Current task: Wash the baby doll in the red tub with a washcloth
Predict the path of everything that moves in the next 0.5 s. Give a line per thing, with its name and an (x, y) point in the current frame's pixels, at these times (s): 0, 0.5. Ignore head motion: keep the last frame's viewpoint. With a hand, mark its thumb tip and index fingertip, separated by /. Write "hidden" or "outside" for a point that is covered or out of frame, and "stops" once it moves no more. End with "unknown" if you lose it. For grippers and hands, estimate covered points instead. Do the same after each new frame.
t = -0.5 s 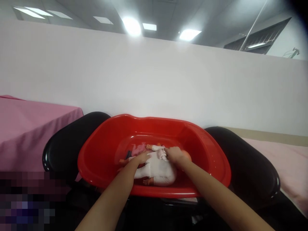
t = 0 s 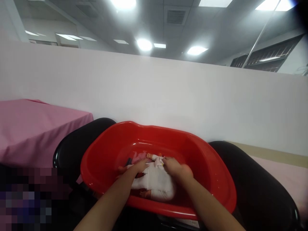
left hand: (149, 166)/(151, 161) (155, 154)/(155, 151)
right hand: (165, 165)/(162, 163) (160, 161)/(158, 159)

